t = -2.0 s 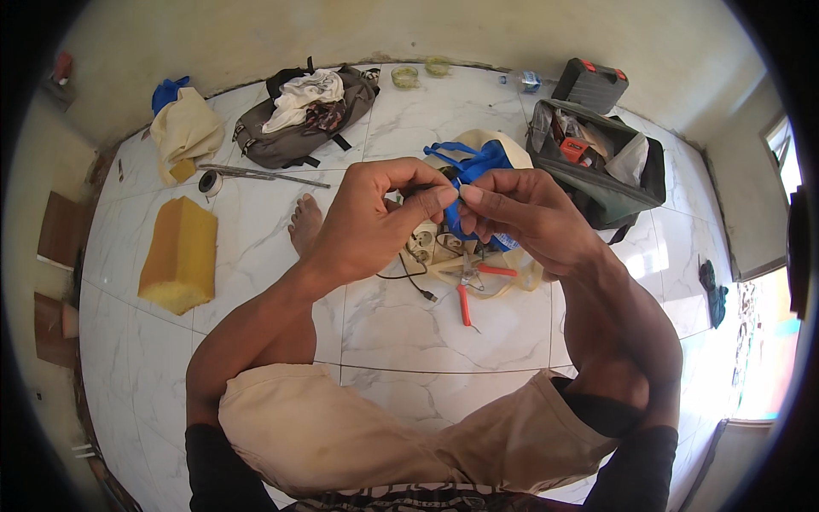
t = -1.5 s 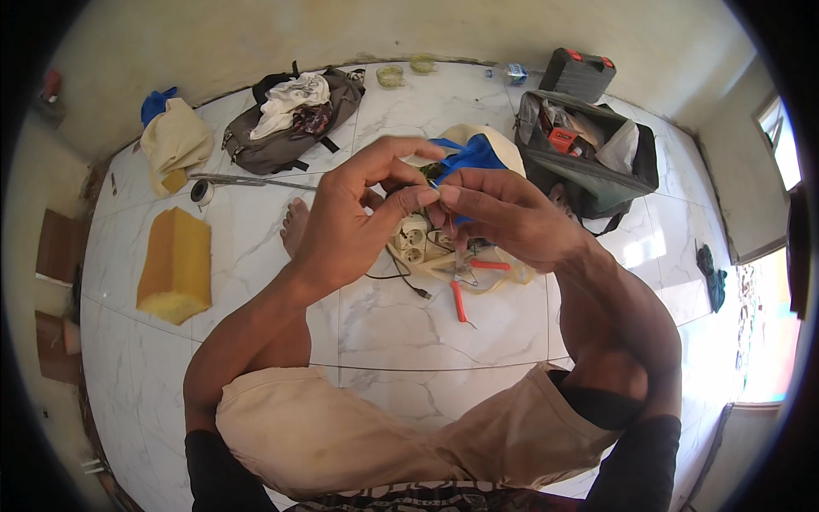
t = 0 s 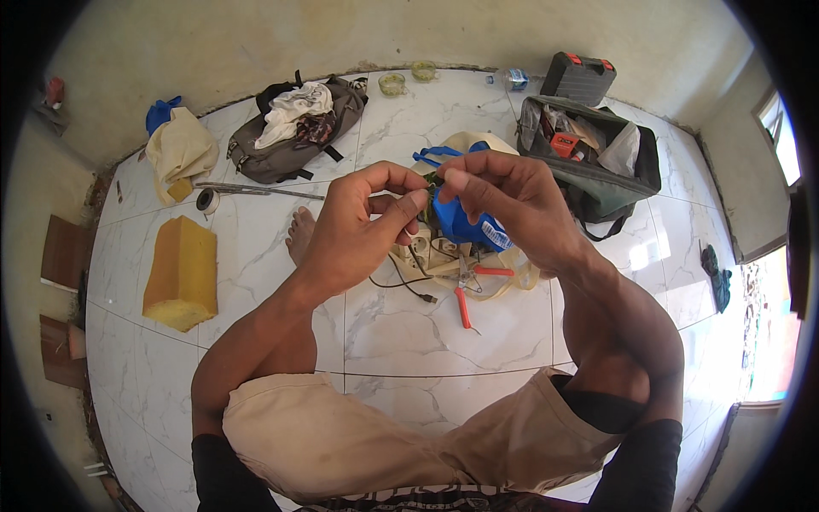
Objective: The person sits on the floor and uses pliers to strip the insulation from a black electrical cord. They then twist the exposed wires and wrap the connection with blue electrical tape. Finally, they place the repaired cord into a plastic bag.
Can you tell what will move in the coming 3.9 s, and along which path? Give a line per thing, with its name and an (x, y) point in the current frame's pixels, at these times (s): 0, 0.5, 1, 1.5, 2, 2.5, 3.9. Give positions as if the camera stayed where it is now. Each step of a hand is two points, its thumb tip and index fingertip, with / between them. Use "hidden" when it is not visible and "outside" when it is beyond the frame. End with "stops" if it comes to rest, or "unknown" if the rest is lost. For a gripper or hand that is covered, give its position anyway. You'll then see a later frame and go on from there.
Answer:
black cord with USB plug: (402, 262) (406, 263) (403, 269) (391, 206) (506, 195) (502, 230) (437, 216)
left hand: (422, 196)/(425, 194) (438, 207)/(438, 185) (432, 211)/(430, 203) (303, 111)/(318, 119) (391, 153)/(423, 164) (433, 178)/(448, 191) (397, 142)/(418, 152)
right hand: (457, 184)/(446, 182) (453, 197)/(445, 176) (456, 195)/(449, 164) (421, 250)/(415, 249) (495, 128)/(475, 127) (432, 201)/(411, 205) (453, 147)/(442, 167)

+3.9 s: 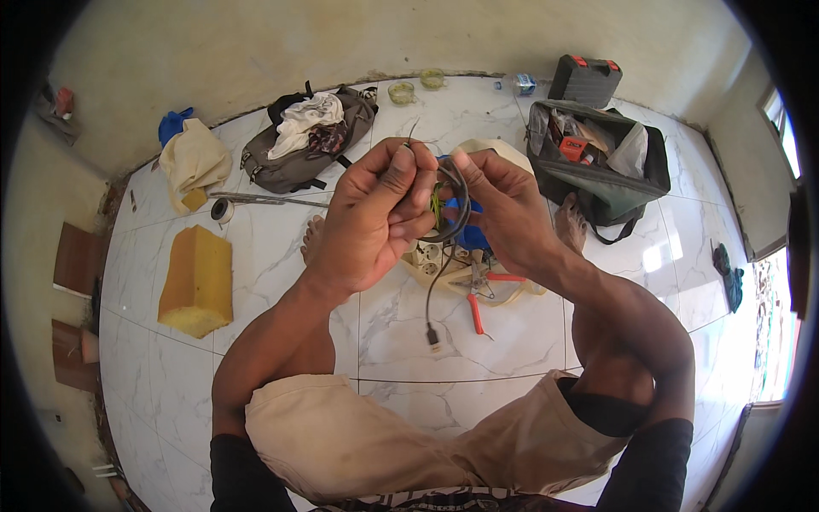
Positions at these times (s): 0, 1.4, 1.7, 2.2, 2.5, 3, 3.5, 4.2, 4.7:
black cord with USB plug: (445, 224) (379, 185) (388, 190) (435, 218) (432, 202) (443, 227) (435, 211) (429, 250) (421, 251)
left hand: (404, 154)/(425, 163) (338, 132)/(358, 130) (360, 141)/(376, 140) (427, 168)/(438, 166) (391, 152)/(415, 154) (417, 165)/(440, 171) (416, 174)/(429, 171) (422, 210)/(418, 209) (412, 217)/(415, 212)
right hand: (460, 157)/(450, 176) (485, 205)/(475, 195) (508, 190)/(481, 163) (471, 214)/(459, 201) (459, 194)/(456, 140) (438, 227)/(440, 220) (505, 161)/(512, 163) (451, 215)/(438, 213) (435, 240)/(425, 234)

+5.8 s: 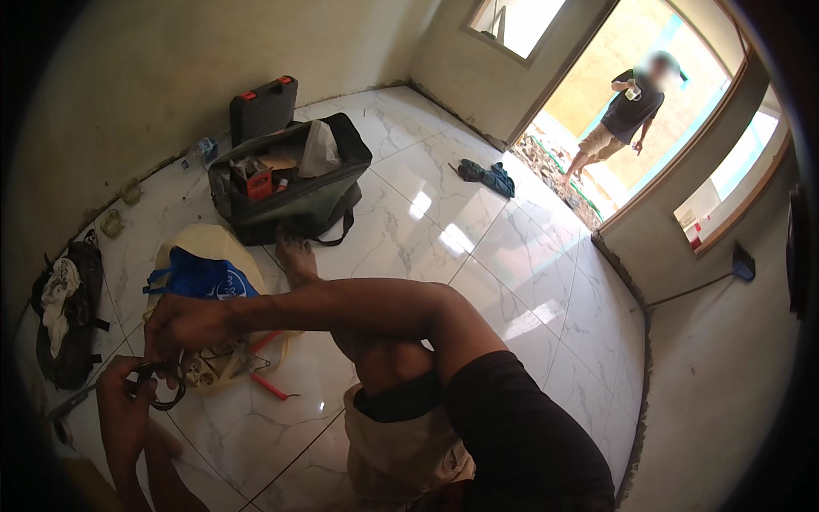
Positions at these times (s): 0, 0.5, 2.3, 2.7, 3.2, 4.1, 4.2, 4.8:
black cord with USB plug: (161, 387) (168, 380) (64, 428) hidden hidden (164, 387) stops
cream tote bag with green print: (215, 301) (215, 301) (215, 301) (215, 301) (215, 301) (188, 355) (192, 344) (210, 321)
blue bag with white logo: (205, 276) (205, 276) (205, 276) (205, 276) (205, 276) (205, 276) (201, 273) (226, 267)
left hand: (148, 388)/(140, 367) (151, 374)/(140, 357) (163, 357)/(161, 345) (167, 358)/(170, 352) (170, 350)/(157, 328) (161, 358)/(147, 338) (180, 377)/(168, 351) (218, 403)/(217, 379)
right hand: (160, 364)/(161, 370) (158, 351)/(160, 354) (161, 327)/(163, 327) (161, 337)/(167, 342) (177, 347)/(172, 338) (197, 327)/(193, 325) (210, 308)/(205, 305) (227, 289)/(221, 289)

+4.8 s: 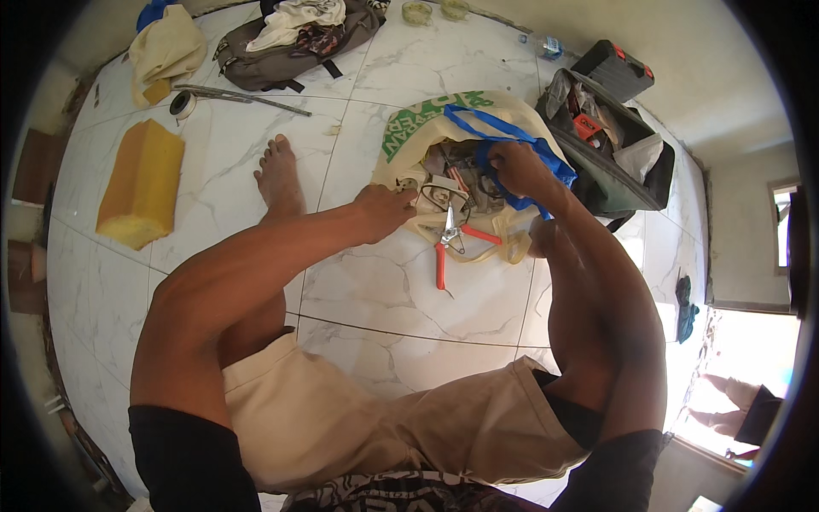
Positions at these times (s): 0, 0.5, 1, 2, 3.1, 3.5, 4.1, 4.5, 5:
cream tote bag with green print: (463, 173) (462, 169) (460, 170) (460, 162) (458, 169) (450, 170) (446, 169) (457, 168) (455, 160)
blue bag with white logo: (527, 156) (521, 153) (517, 141) (515, 158) (511, 156) (511, 156) (513, 150) (541, 166) (543, 164)
white multi-outlet power socket: (407, 187) (407, 187) (407, 187) (407, 187) (407, 187) (394, 187) (441, 170) (504, 144) (509, 139)
left hand: (381, 229)/(402, 212) (391, 209)/(392, 207) (380, 191)/(382, 192) (368, 223)/(373, 219) (368, 217)/(373, 205) (383, 204)/(373, 192) (379, 193)/(371, 191) (385, 173)/(383, 130) (378, 165)/(380, 108)
right hand: (499, 167)/(491, 160) (510, 178)/(503, 170) (489, 182)/(478, 176) (496, 145)/(497, 134) (485, 198)/(483, 194) (407, 188)/(421, 181) (460, 171)/(464, 170) (514, 129)/(517, 120) (521, 123)/(523, 116)

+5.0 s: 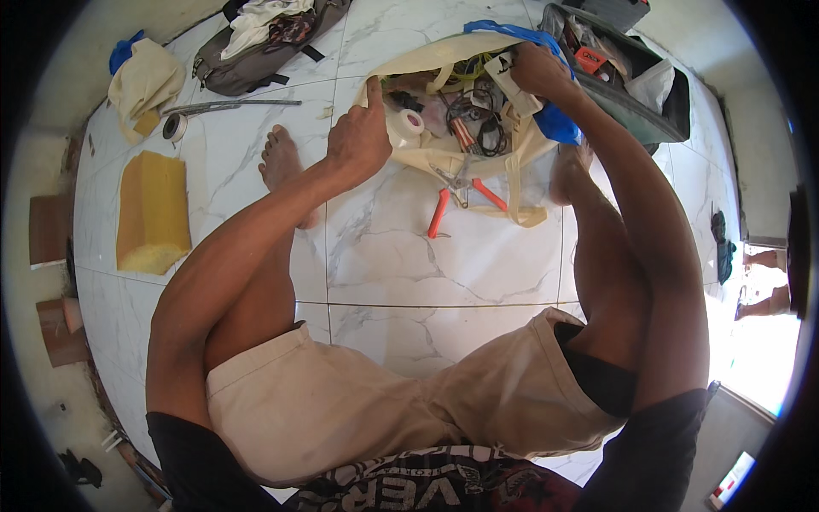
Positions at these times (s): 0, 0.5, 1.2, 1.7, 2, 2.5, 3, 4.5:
cream tote bag with green print: (461, 115) (465, 118) (467, 115) (456, 115) (460, 115) (458, 117) (477, 122) (455, 119)
white multi-outlet power socket: (512, 83) (473, 97) (444, 135) stops
left hand: (378, 135)/(368, 78) (394, 150)/(378, 97) (557, 284)/(585, 256) (288, 133)/(278, 123) (286, 146)/(279, 135) (284, 145)/(278, 131) (510, 441)/(564, 454) (467, 340)/(476, 319)
right hand: (523, 66)/(524, 59) (491, 78)/(489, 83) (507, 117)/(498, 116) (526, 131)/(515, 118) (541, 107)/(524, 88) (556, 123)/(542, 114) (548, 126)/(529, 107) (507, 135)/(497, 127)

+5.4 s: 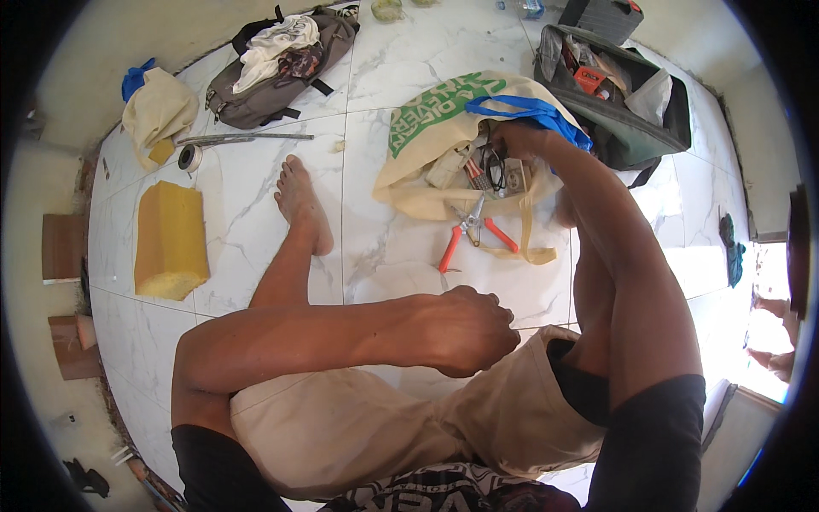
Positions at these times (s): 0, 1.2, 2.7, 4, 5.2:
cream tote bag with green print: (467, 147) (680, 240) stops
blue bag with white logo: (540, 118) (554, 142) stops
small dark plug adapter: hidden (477, 121) (447, 103) (439, 80) (364, 143)
left hand: (481, 363)/(488, 341) (486, 166)/(462, 92) (398, 57)/(414, 91) (400, 58)/(413, 53) (350, 127)/(365, 114)
right hand: (511, 150)/(494, 151) (544, 150)/(518, 84) (453, 135)/(445, 72) (494, 96)/(479, 84) (435, 266)/(440, 238)

